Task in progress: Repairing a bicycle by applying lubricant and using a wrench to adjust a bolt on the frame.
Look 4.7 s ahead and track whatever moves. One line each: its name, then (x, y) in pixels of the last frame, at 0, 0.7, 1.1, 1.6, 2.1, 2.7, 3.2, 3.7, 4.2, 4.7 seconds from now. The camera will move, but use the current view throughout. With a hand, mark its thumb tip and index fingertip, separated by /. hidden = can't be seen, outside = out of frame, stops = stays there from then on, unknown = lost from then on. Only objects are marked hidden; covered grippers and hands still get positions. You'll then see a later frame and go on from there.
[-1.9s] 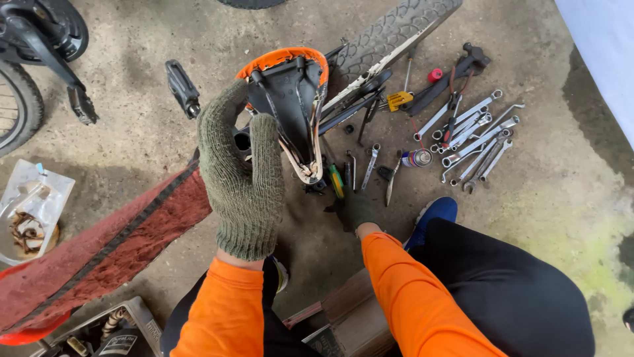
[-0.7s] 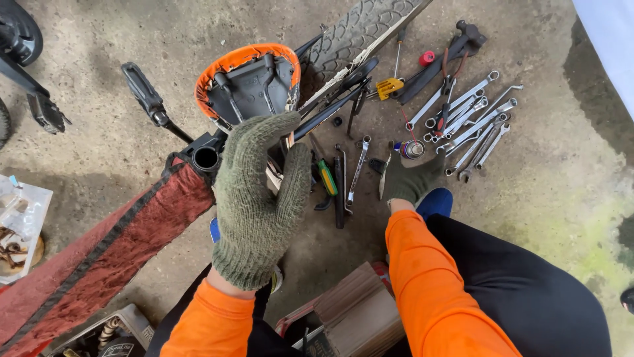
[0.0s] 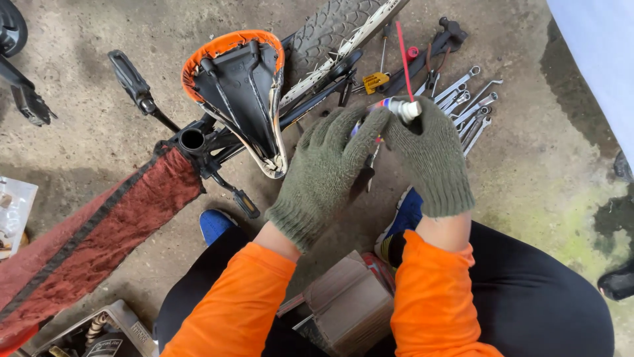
blue spray lubricant can with red straw: (392, 109) (325, 162) (310, 174) (304, 181) (306, 174) (310, 161) (312, 156) (314, 152) (314, 146) (318, 160)
old white toothbrush: (372, 169) (372, 169) (373, 151) (370, 145) (374, 144) (394, 146) (363, 161) (398, 146) (508, 101) hidden
left hand: (373, 159)/(379, 114) (353, 137)/(312, 73) (357, 143)/(316, 90) (342, 135)/(309, 88) (350, 137)/(317, 90) (354, 148)/(311, 88) (343, 147)/(314, 93) (331, 132)/(304, 80) (360, 137)/(307, 86) (363, 150)/(307, 92)
right hand: (373, 113)/(392, 106) (364, 160)/(369, 170) (364, 166)/(371, 173) (364, 162)/(370, 155) (367, 159)/(371, 147) (382, 147)/(381, 144) (347, 162)/(346, 167) (356, 160)/(353, 176) (446, 102)/(449, 73) (434, 156)/(458, 98)

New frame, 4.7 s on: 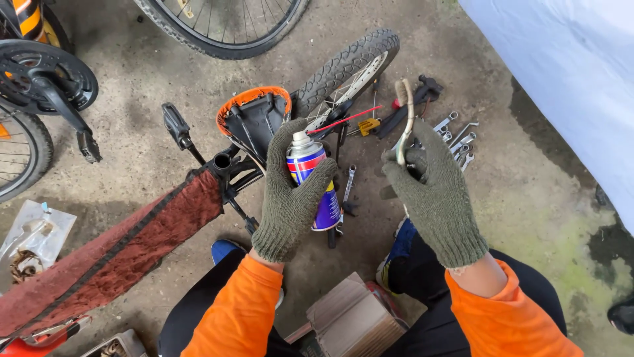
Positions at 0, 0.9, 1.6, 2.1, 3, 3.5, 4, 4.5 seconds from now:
blue spray lubricant can with red straw: (313, 182) (312, 173) (312, 172) (312, 172) (316, 169) (316, 165) (319, 164) (324, 166)
old white toothbrush: (404, 139) (393, 136) (391, 137) (390, 140) (386, 141) stops
left hand: (334, 155)/(296, 119) (329, 144)/(293, 110) (337, 143)/(295, 106) (338, 149)/(296, 108) (342, 158)/(307, 111) (351, 145)/(311, 119) (353, 154)/(316, 126) (356, 153)/(323, 125)
right hand: (389, 161)/(405, 122) (402, 154)/(390, 138) (393, 159)/(381, 149) (397, 158)/(386, 144) (394, 162)/(386, 144) (382, 162)/(387, 136) (382, 159)/(387, 134) (390, 157)/(392, 130)

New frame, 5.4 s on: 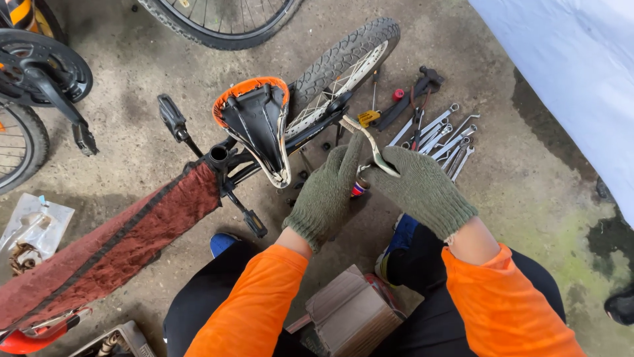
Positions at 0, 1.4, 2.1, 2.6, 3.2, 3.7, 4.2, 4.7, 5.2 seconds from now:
blue spray lubricant can with red straw: (358, 187) (377, 182) stops
old white toothbrush: (375, 154) (360, 186) (342, 191) (358, 182) (377, 146) (384, 140) (385, 139) (379, 142) (363, 151)
dark metal seat clamp with lever: (348, 200) (348, 200) (348, 200) (353, 183) (359, 159) (356, 154) (367, 160) (353, 168) (310, 135)
left hand: (370, 190)/(361, 137) (346, 193)/(344, 172) (339, 184)/(332, 166) (336, 183)/(335, 159) (354, 157)/(359, 147) (356, 157)/(361, 149) (359, 169)/(373, 143) (360, 181)/(363, 152) (328, 138)/(332, 114)
right hand: (364, 174)/(374, 158) (358, 192)/(363, 193) (348, 205)/(351, 196) (345, 196)/(354, 194) (377, 160)/(368, 170) (361, 161)/(374, 160) (374, 167)/(367, 173) (368, 167)/(371, 180) (359, 181)/(361, 167)

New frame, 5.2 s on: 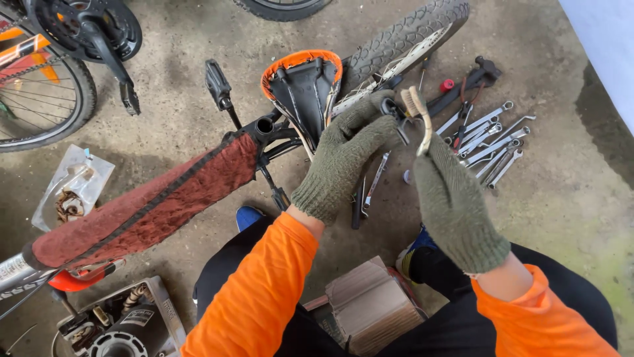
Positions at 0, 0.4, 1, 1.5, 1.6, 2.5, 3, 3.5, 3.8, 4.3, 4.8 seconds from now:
old white toothbrush: (426, 139) (398, 141) (386, 144) (385, 148) (395, 140) (388, 148) (399, 138) (401, 139) (389, 147) stops
dark metal seat clamp with lever: (392, 112) (377, 100) (357, 94) (349, 93) (369, 102) (365, 107) (382, 116) (394, 110) (362, 101) (359, 99) (369, 95)
left hand: (392, 121)/(398, 95) (376, 116)/(382, 89) (363, 104)/(369, 80) (353, 109)/(358, 80) (380, 120)/(389, 96) (374, 116)/(377, 93) (386, 128)/(406, 105) (377, 117)/(380, 92) (360, 115)/(364, 87) (355, 114)/(358, 85) (352, 108)/(358, 83)
right hand: (416, 170)/(422, 156) (398, 168)/(407, 129) (384, 168)/(388, 134) (386, 181)/(393, 138) (397, 170)/(404, 127) (386, 178)/(396, 136) (399, 167)/(405, 124) (398, 155)/(410, 113) (384, 179)/(394, 137) (385, 175)/(394, 131) (382, 182)/(393, 138)

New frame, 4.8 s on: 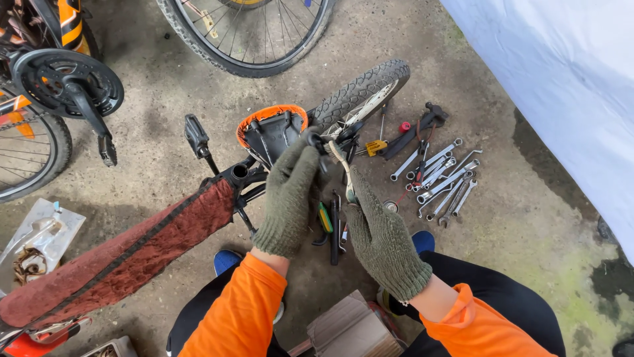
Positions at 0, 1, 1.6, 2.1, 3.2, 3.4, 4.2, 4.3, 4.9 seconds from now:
dark metal seat clamp with lever: (317, 143) (324, 147) (340, 155) (337, 153) (344, 156) (311, 144) (347, 160) (336, 153) (311, 140)
left hand: (315, 150)/(320, 130) (321, 159)/(322, 138) (342, 169)/(342, 147) (334, 158)/(335, 141) (341, 163)/(349, 146) (306, 151)/(308, 132) (348, 171)/(357, 144) (336, 162)/(339, 141) (311, 148)/(311, 128)
right hand: (348, 213)/(353, 174) (343, 205)/(356, 161) (348, 207)/(353, 167) (337, 209)/(344, 179) (351, 207)/(361, 167) (348, 217)/(344, 196) (359, 201)/(364, 165) (351, 210)/(351, 200) (343, 219)/(343, 182)

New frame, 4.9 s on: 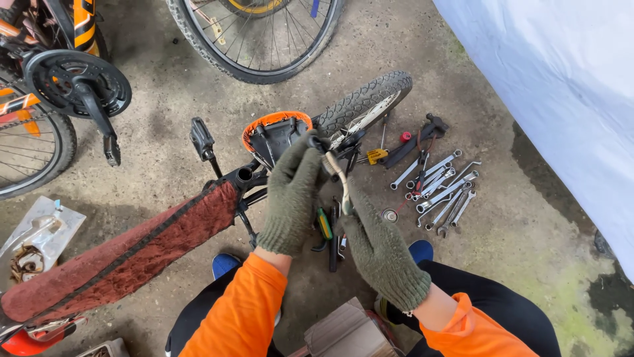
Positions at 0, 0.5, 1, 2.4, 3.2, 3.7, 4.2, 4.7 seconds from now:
dark metal seat clamp with lever: (318, 146) (321, 148) (316, 147) (334, 157) (323, 154) (323, 154) (325, 156) (320, 153)
left hand: (318, 153)/(318, 134) (320, 152)/(324, 136) (320, 155)/(316, 138) (331, 158)/(330, 152) (321, 155)/(320, 151) stops
right hand: (347, 224)/(348, 187) (349, 223)/(348, 211) (345, 222)/(347, 212) (356, 218)/(358, 204) (349, 218)/(353, 177) (354, 218)/(353, 211) (351, 220)/(352, 213) (350, 222)/(351, 206)

